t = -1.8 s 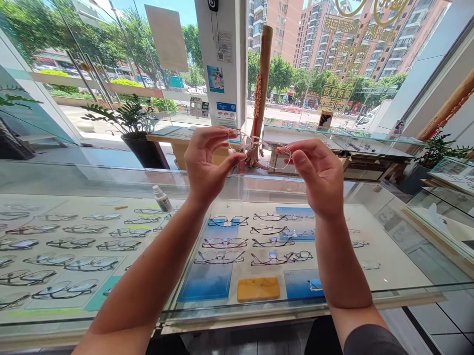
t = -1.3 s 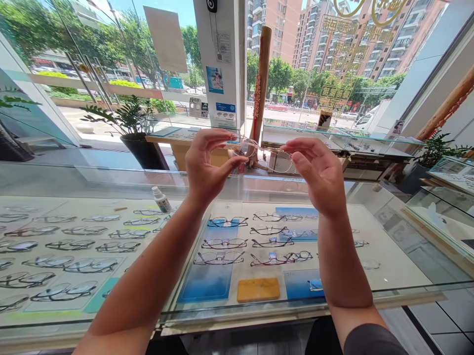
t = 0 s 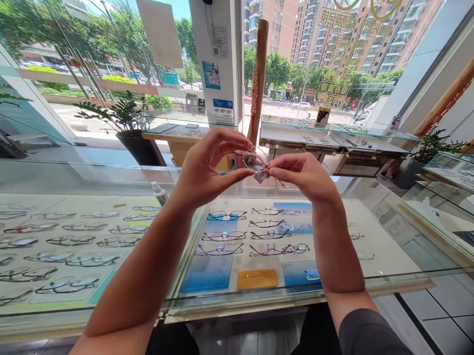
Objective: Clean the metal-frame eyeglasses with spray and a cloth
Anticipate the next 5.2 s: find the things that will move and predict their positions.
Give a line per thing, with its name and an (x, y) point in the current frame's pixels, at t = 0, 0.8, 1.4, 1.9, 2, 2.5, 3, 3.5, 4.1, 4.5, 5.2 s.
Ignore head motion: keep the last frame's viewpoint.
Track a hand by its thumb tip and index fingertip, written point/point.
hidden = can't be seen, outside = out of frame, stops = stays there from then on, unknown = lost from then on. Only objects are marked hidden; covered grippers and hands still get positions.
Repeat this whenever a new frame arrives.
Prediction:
light thin-rimmed eyeglasses: (256, 165) (202, 251) (222, 240) (225, 239) (229, 230) stops
dark metal-frame eyeglasses: (226, 216) (226, 216) (226, 216) (226, 216) (226, 216) (233, 220) (235, 199) (248, 198) (249, 196) (250, 196) (242, 191)
left hand: (258, 182)/(247, 145) (236, 216)/(234, 217) (228, 218)/(229, 219) (227, 224)/(227, 225) (227, 225)/(227, 226) (228, 216)/(229, 215) (237, 195)/(232, 197) (251, 195)/(246, 199) (253, 196)/(249, 200) (253, 196)/(248, 200) (243, 188)/(238, 192)
right hand: (266, 172)/(264, 172) (232, 225)/(226, 217) (274, 198)/(275, 207) (272, 201)/(273, 210) (272, 201)/(273, 210) (272, 200)/(272, 210) (269, 198)/(269, 209) (257, 200)/(257, 201) (251, 202)/(255, 208) (253, 200)/(255, 207) (258, 200)/(261, 203)

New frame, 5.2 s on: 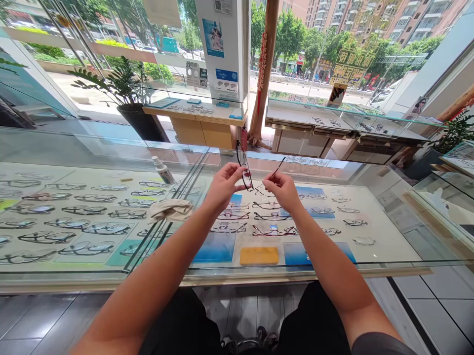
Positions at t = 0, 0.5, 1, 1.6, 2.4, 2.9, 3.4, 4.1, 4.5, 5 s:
dark metal-frame eyeglasses: (246, 169) (240, 166) (245, 167) (248, 163) (260, 179) (266, 175) (271, 174) (271, 174) (261, 181) (257, 183)
small spray bottle: (163, 171) (163, 171) (163, 171) (163, 171) (163, 171) (163, 171) (159, 167) (209, 164) (234, 179) (238, 183)
left hand: (246, 168)/(241, 172) (240, 164)/(234, 168) (244, 170)/(241, 169) (247, 172)/(246, 172) (261, 183)/(254, 185) (195, 154)/(184, 146) (183, 156)/(170, 159) (193, 141)/(214, 165) (230, 159)/(240, 180) (245, 168)/(246, 182)
right hand: (262, 182)/(265, 185) (258, 183)/(262, 193) (250, 196)/(243, 173) (271, 177)/(274, 150) (253, 188)/(248, 183) (261, 181)/(257, 180) (264, 177)/(261, 177) (267, 174)/(261, 180) (259, 181)/(252, 192) (257, 186)/(248, 195)

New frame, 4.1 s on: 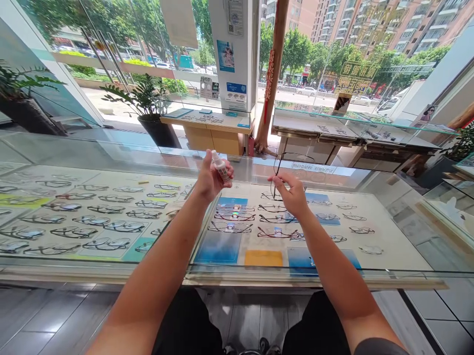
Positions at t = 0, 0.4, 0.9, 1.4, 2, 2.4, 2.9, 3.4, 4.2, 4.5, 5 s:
dark metal-frame eyeglasses: (276, 177) (267, 184) (263, 185) (276, 178) (278, 177) (279, 175) (279, 177) (279, 175) (278, 177) (278, 177) (288, 169)
small spray bottle: (221, 168) (243, 181) (246, 185) (254, 186) (223, 164) (179, 166) (171, 169) (176, 174) stops
beige cleaning cloth: (175, 213) (175, 213) (175, 213) (175, 213) (175, 213) (175, 213) (175, 213) (175, 213) (174, 202) (204, 198) (262, 190)
left hand: (208, 147)/(225, 169) (240, 163)/(247, 182) (253, 172)/(253, 185) (263, 183)/(256, 193) (226, 160)/(229, 168) (190, 173)/(182, 170) (187, 178)/(174, 172) (194, 200)/(198, 191) (188, 172)/(182, 181) unknown
right hand: (273, 177)/(267, 182) (265, 183)/(258, 193) (264, 187)/(255, 197) (274, 176)/(264, 184) (278, 173)/(268, 179) (279, 172)/(270, 179) (279, 173)/(269, 180) (280, 173)/(271, 179) (278, 174)/(269, 181) (278, 174)/(269, 180) (291, 167)/(281, 173)

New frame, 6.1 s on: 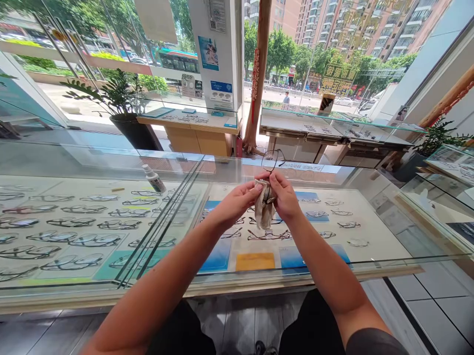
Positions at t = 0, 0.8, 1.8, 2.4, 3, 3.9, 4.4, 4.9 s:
dark metal-frame eyeglasses: (271, 173) (267, 177) (264, 178) (262, 180) (265, 181) (266, 178) (258, 182) (257, 182)
beige cleaning cloth: (264, 204) (256, 201) (256, 200) (253, 203) (255, 207) (248, 193) (243, 198) (244, 198)
left hand: (265, 186)/(268, 194) (265, 185)/(267, 181) (266, 184)/(267, 182) (262, 181)/(266, 186) (270, 202)/(268, 191) (248, 171)/(251, 182) (252, 175)/(251, 185) (252, 176)/(250, 186)
right hand: (270, 174)/(258, 181) (263, 181)/(257, 182) (264, 180)/(260, 181) (261, 183)/(263, 187) (267, 177)/(268, 182) (267, 176)/(267, 180) (259, 184)/(260, 187) (258, 185)/(259, 187)

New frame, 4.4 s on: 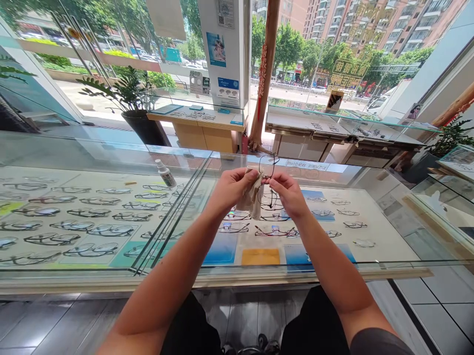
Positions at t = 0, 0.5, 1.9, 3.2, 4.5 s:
dark metal-frame eyeglasses: (267, 178) (266, 178) (261, 184) stops
beige cleaning cloth: (252, 194) (252, 194) (252, 188) (256, 186) (257, 184)
left hand: (261, 171)/(260, 181) (261, 173)/(258, 182) (255, 167)/(258, 178) (260, 170)/(257, 180) (262, 186)/(258, 176)
right hand: (269, 181)/(269, 183) (268, 181)/(267, 184) (261, 187)/(260, 192) (258, 194)/(255, 194) (264, 187)/(260, 190)

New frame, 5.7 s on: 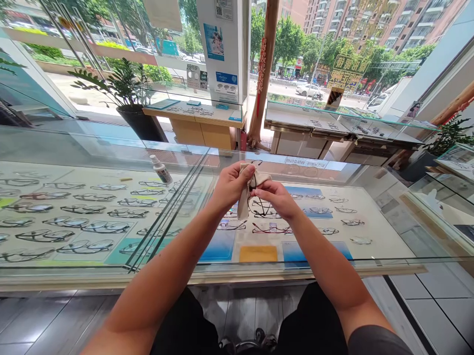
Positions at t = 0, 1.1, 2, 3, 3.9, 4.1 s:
dark metal-frame eyeglasses: (256, 185) (270, 169) (265, 175) (259, 180) (268, 176) (263, 179)
beige cleaning cloth: (248, 190) (265, 194) (257, 185) (253, 184) (162, 202) (144, 206)
left hand: (257, 165)/(250, 179) (275, 184)/(275, 185) (250, 164)/(258, 178) (265, 178)/(256, 173) unknown
right hand: (255, 190)/(252, 194) (273, 172)/(270, 174) (267, 179)/(265, 185) (261, 185)/(259, 192) (272, 179)/(272, 183) (268, 181)/(271, 185)

